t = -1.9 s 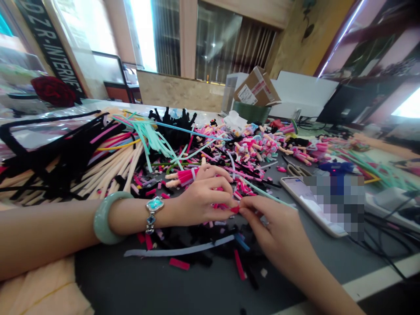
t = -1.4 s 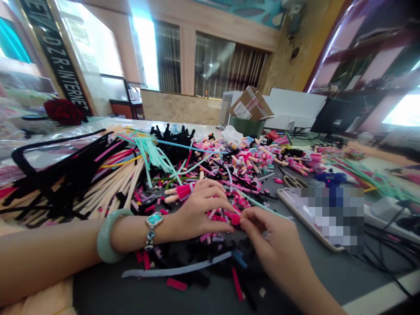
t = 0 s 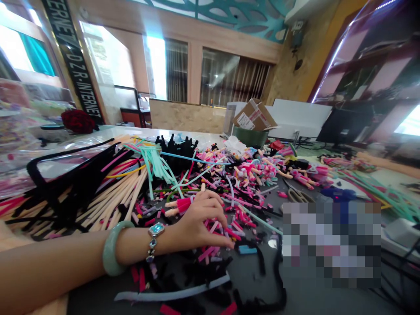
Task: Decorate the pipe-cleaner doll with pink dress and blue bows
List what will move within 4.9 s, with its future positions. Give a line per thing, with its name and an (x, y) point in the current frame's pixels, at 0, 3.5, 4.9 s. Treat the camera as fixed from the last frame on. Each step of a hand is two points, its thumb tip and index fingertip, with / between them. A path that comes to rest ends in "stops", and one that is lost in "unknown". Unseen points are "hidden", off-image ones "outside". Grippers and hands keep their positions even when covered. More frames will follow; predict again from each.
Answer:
left hand: (233, 252)/(225, 230) (220, 268)/(210, 251) (237, 249)/(241, 242)

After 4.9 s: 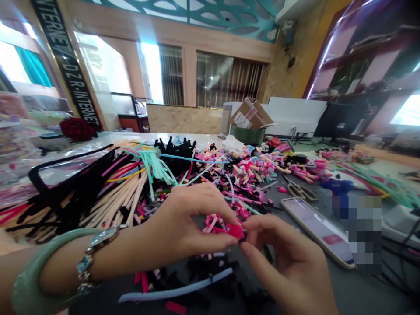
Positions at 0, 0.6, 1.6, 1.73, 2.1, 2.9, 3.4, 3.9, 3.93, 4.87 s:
small pink pipe-cleaner bow: (236, 232) (237, 234) (232, 234) (233, 236) (234, 238) (237, 239) (236, 234) (233, 230) (233, 230) (230, 215)
left hand: (236, 239)/(240, 232) (237, 237)/(238, 234) (231, 233)/(233, 233) (232, 236)/(235, 233) (234, 237)/(236, 239) (237, 241)/(241, 238) (234, 239)/(239, 235) (232, 232)/(237, 228) (232, 232)/(236, 229) (230, 223)/(230, 217)
right hand: (242, 240)/(241, 230) (252, 237)/(247, 234) (247, 237)/(243, 232) (247, 238)/(242, 233) (248, 240)/(242, 236) (256, 234)/(249, 244) (258, 232)/(246, 235) (252, 233)/(248, 237) (252, 233)/(249, 240) (262, 238)/(265, 259)

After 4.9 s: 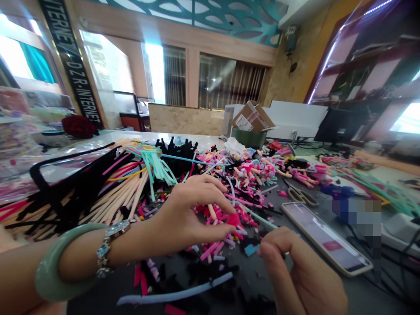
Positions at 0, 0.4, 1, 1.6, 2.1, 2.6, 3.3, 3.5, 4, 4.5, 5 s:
small pink pipe-cleaner bow: (233, 220) (237, 226) (240, 233) (230, 210) (218, 186) (216, 184) (231, 212) (236, 228) (236, 241) (235, 249) (238, 241)
left hand: (232, 227)/(233, 221) (237, 235)/(239, 226) (240, 244)/(240, 232) (232, 219)/(229, 208) (219, 191)/(218, 186) (217, 188)/(218, 184) (230, 217)/(231, 210) (234, 234)/(238, 227) (235, 247)/(238, 238) (233, 251)/(236, 246) (238, 248)/(240, 239)
right hand: (265, 244)/(268, 265) (254, 241)/(255, 240) (258, 243)/(254, 235) (255, 244)/(254, 256) unknown

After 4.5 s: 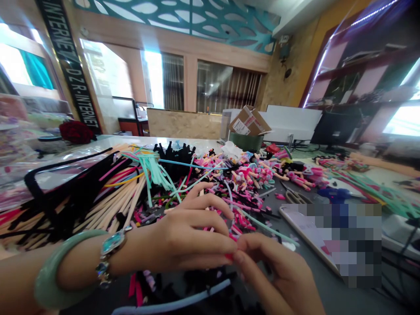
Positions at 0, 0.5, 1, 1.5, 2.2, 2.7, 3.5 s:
small pink pipe-cleaner bow: (231, 255) (234, 247) (233, 242) (233, 242) (233, 258) (236, 258) (233, 244)
left hand: (229, 257)/(232, 252) (234, 254)/(235, 244) (233, 247)/(235, 240) (234, 247)/(235, 239) (230, 257)/(232, 255) (231, 260)/(235, 255) (235, 250)/(234, 246)
right hand: (237, 253)/(232, 261) (240, 248)/(228, 247) (240, 247)/(238, 246) (262, 237)/(256, 254) (238, 252)/(233, 256) (250, 272)/(236, 254) (241, 249)/(238, 254)

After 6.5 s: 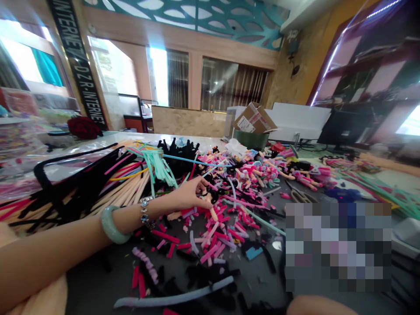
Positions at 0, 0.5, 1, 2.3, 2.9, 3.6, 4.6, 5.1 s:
pipe-cleaner doll with pink dress and black hair: (202, 202) (201, 199) (200, 191) (225, 217) (223, 220) (214, 203) stops
left hand: (212, 207)/(209, 188) (207, 205)/(205, 192) (208, 192)/(202, 182) (225, 222)/(228, 208) (223, 224)/(229, 210) (223, 207)/(218, 193) (224, 204)/(217, 191) (222, 207)/(213, 193)

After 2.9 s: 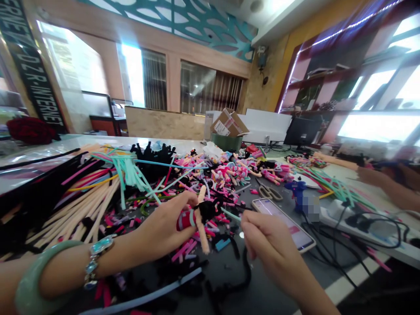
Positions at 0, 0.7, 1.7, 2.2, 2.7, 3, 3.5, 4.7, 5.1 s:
pipe-cleaner doll with pink dress and black hair: (191, 218) (184, 203) (185, 202) (185, 201) (185, 199) (186, 199) stops
blue hot glue gun: (296, 187) (296, 187) hidden hidden (297, 187) (295, 186) (296, 187) (258, 205) (256, 206)
left hand: (192, 221)/(197, 208) (193, 206)/(189, 194) (194, 203)/(189, 192) (193, 206)/(185, 194) (193, 207)/(187, 191) (194, 205)/(188, 191) (194, 208)/(191, 191) (189, 203)/(190, 190) (190, 205)/(190, 192)
right hand: (243, 222)/(252, 250) (272, 197)/(273, 196) (259, 169)/(260, 165) (282, 190)/(285, 188) (299, 205)/(306, 205) (294, 202)/(299, 200) (291, 194)/(295, 193) (249, 219)/(245, 223) (247, 220)/(245, 227)

